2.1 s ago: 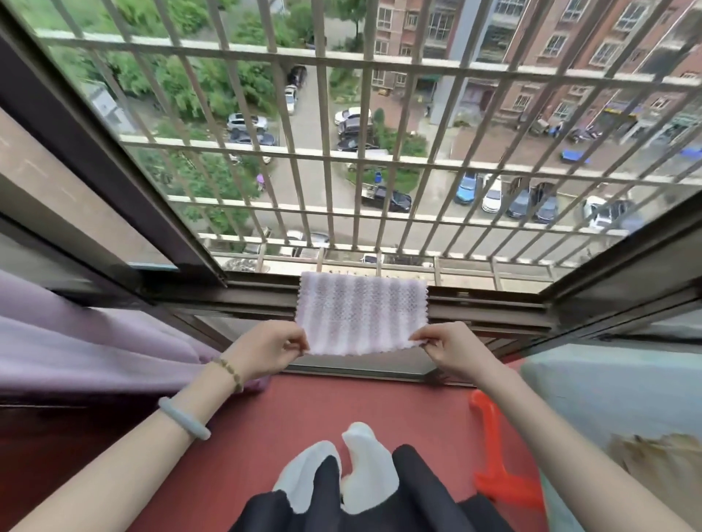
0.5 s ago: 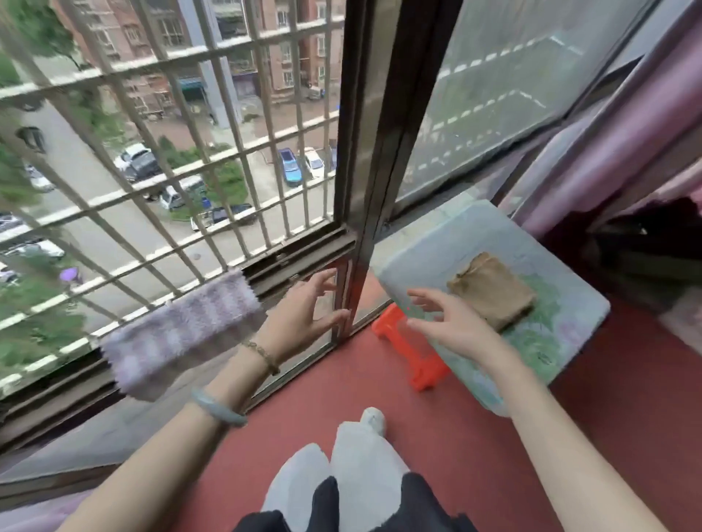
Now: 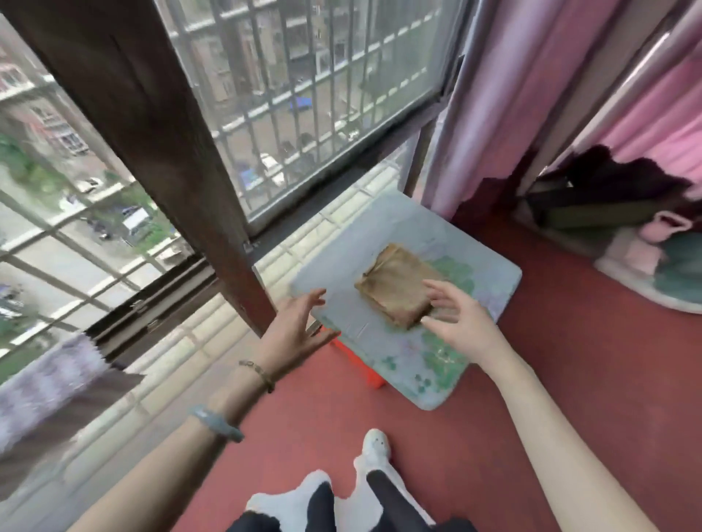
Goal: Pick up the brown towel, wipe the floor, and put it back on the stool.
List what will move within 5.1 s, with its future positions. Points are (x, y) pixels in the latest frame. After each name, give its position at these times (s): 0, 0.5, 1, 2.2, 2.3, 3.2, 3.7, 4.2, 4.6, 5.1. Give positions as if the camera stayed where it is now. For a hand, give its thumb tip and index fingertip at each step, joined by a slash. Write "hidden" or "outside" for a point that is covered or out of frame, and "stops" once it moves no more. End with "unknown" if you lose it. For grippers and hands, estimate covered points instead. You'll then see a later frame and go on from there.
brown towel: (399, 285) (399, 285) (397, 286) (593, 262) (630, 305) outside hidden hidden hidden hidden
left hand: (340, 333)/(322, 291) (383, 302)/(363, 286) (381, 293)/(367, 305) (540, 214)/(518, 237) (592, 239)/(579, 261) outside unknown
right hand: (421, 322)/(419, 283) (458, 286)/(455, 266) (427, 270)/(432, 260) (671, 286)/(663, 285) outside unknown

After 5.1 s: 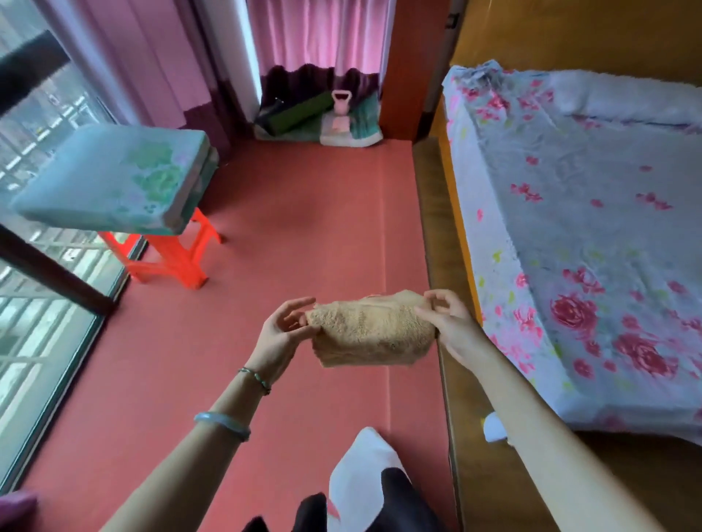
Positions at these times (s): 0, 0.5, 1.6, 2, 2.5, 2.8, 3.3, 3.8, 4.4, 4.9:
brown towel: (371, 330) (329, 396) (252, 414) (223, 451) (233, 428) (254, 380) (267, 417) (204, 432) (260, 471) (239, 388)
left hand: (321, 333)/(317, 303) (278, 398)/(281, 383) (158, 497)/(245, 419) (127, 513)/(231, 429) outside/(169, 511) outside (262, 523)/outside (233, 520)/(212, 522) (241, 520)/(223, 521) (246, 496)/(229, 497)
right hand: (410, 311)/(417, 299) (376, 370)/(361, 363) (254, 377)/(243, 407) (220, 428)/(209, 460) (224, 425)/(219, 436) (240, 372)/(243, 389) (265, 420)/(263, 417) (208, 434)/(201, 430) (264, 458)/(257, 466) (251, 386)/(242, 385)

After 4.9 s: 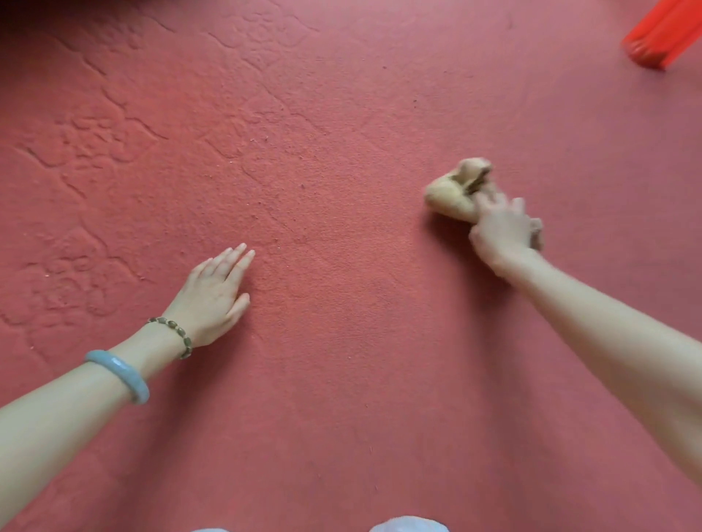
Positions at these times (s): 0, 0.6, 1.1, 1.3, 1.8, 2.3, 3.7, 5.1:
brown towel: (474, 200) (436, 308) (547, 323) (421, 364) (576, 331) (674, 352) (565, 170) outside
left hand: (249, 292)/(248, 253) (328, 327)/(325, 277) (358, 357)/(363, 283) (355, 338)/(356, 287) (362, 302)/(358, 254) (492, 243)/(493, 185) (567, 122)/(594, 101) (649, 194)/(653, 177)
right hand: (488, 226)/(482, 206) (456, 322)/(447, 299) (544, 352)/(542, 324) (435, 405)/(417, 369) (598, 348)/(587, 319) (671, 362)/(679, 349) (565, 185)/(585, 163) outside

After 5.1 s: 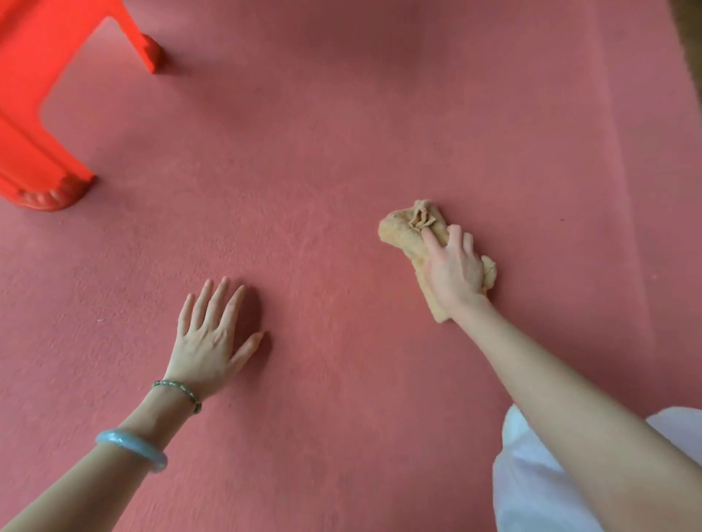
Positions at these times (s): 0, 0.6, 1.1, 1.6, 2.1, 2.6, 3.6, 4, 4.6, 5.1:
brown towel: (430, 252) (280, 212) (450, 175) (322, 266) (487, 172) (301, 171) (517, 86) (402, 71) (532, 73) (371, 13)
left hand: (259, 331)/(239, 291) (290, 290)/(255, 252) (299, 283)/(256, 252) (293, 286)/(254, 253) (299, 286)/(255, 252) (298, 261)/(261, 257) (374, 58)/(356, 20) (340, 107)/(322, 95) (330, 76)/(303, 57) (345, 54)/(317, 18)
right hand: (435, 257)/(426, 229) (284, 216)/(272, 203) (454, 168)/(451, 152) (330, 299)/(319, 268) (485, 163)/(487, 153) (313, 166)/(294, 166) (515, 74)/(518, 65) (399, 76)/(396, 68) (535, 60)/(543, 57) (371, 22)/outside

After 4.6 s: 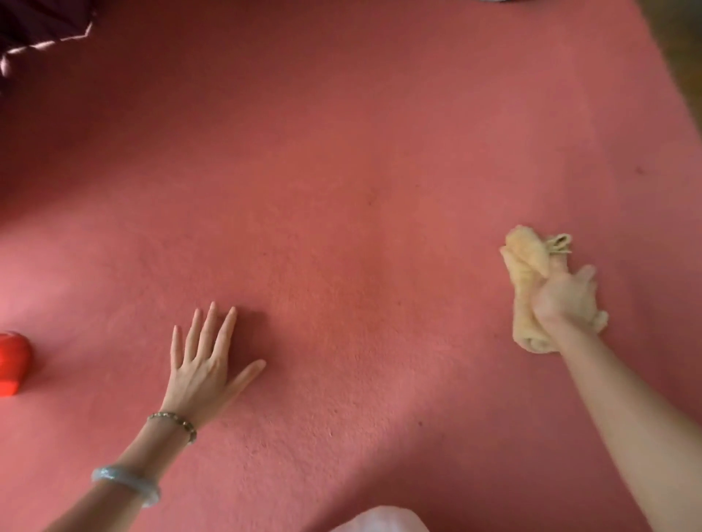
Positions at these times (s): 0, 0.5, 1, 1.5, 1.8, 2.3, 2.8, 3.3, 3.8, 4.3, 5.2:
brown towel: (541, 287) (314, 235) (446, 205) (331, 173) (486, 149) (346, 121) (467, 82) (261, 100) (447, 56) (366, 160) (283, 228)
left hand: (263, 358)/(229, 311) (284, 305)/(245, 243) (290, 307)/(246, 244) (286, 305)/(247, 248) (320, 261)/(272, 206) (337, 202)/(288, 153) (335, 204)/(288, 153) (336, 204)/(286, 155) (337, 202)/(287, 153) (336, 206)/(287, 158) (287, 280)/(242, 220)
right hand: (543, 276)/(553, 264) (315, 247)/(310, 216) (445, 186)/(453, 187) (332, 167)/(326, 154) (490, 138)/(491, 130) (340, 119)/(335, 110) (472, 66)/(471, 63) (262, 103)/(250, 99) (453, 39)/(447, 38) (379, 166)/(359, 160) (283, 234)/(279, 225)

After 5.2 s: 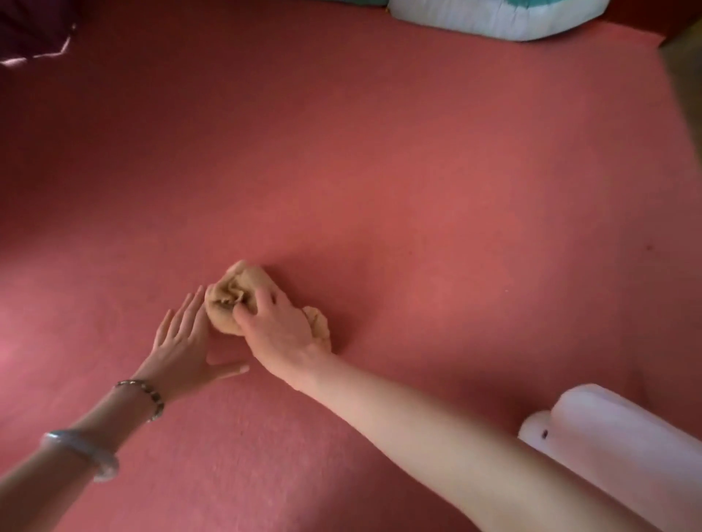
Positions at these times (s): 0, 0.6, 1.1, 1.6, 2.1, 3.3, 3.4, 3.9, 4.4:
brown towel: (254, 306) (478, 309) (269, 368) (461, 317) (295, 278) hidden hidden hidden hidden
left hand: (254, 367)/(212, 287) (264, 400)/(231, 316) (262, 390)/(238, 316) (301, 399)/(275, 338) (264, 311)/(248, 294) unknown
right hand: (253, 317)/(251, 300) (475, 302)/(477, 285) (268, 392)/(268, 375) (447, 309)/(459, 290) (284, 272)/(286, 231) unknown

